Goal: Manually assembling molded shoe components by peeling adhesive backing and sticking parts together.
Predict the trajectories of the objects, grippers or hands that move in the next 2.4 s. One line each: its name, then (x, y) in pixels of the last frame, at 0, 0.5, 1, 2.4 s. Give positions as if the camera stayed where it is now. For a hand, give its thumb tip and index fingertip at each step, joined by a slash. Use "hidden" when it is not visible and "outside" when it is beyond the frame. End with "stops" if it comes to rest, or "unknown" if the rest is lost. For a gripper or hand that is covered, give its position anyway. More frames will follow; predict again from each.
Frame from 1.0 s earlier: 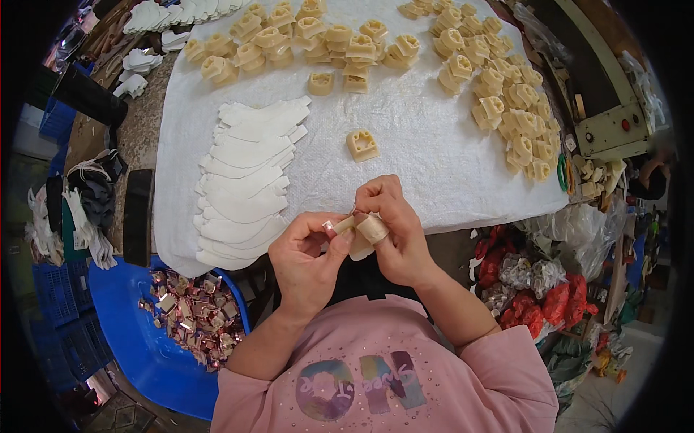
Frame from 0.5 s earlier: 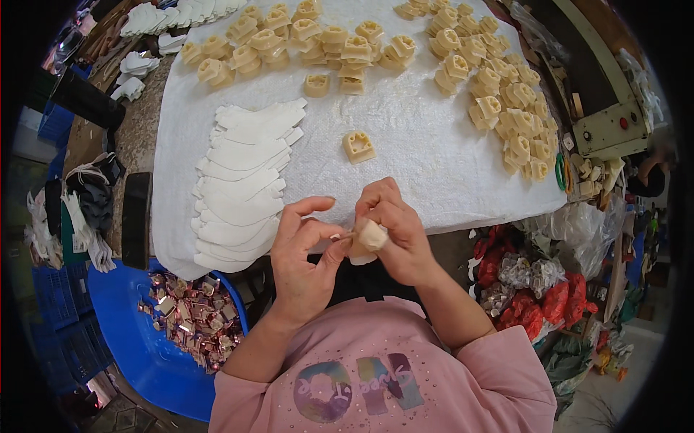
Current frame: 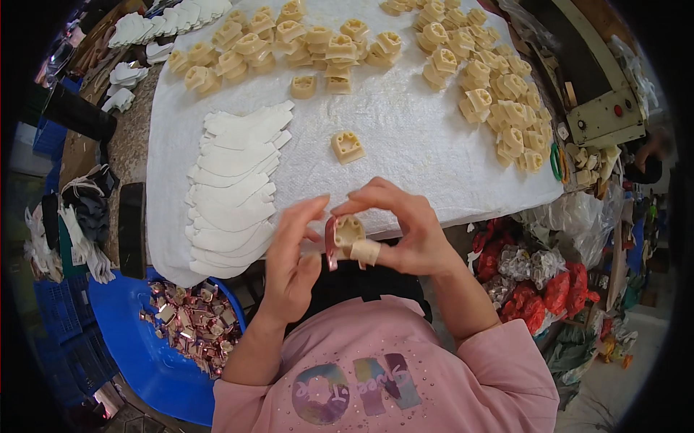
beige molded heel block with shiny pink wrap: (345, 236) (342, 251) (328, 243) (337, 243)
left hand: (331, 260)/(332, 216) (320, 247)/(329, 196) (308, 237)/(316, 199) (350, 250)/(339, 215)
right hand: (351, 252)/(344, 202) (341, 227)/(330, 210) (334, 244)/(311, 228) (347, 228)/(347, 224)

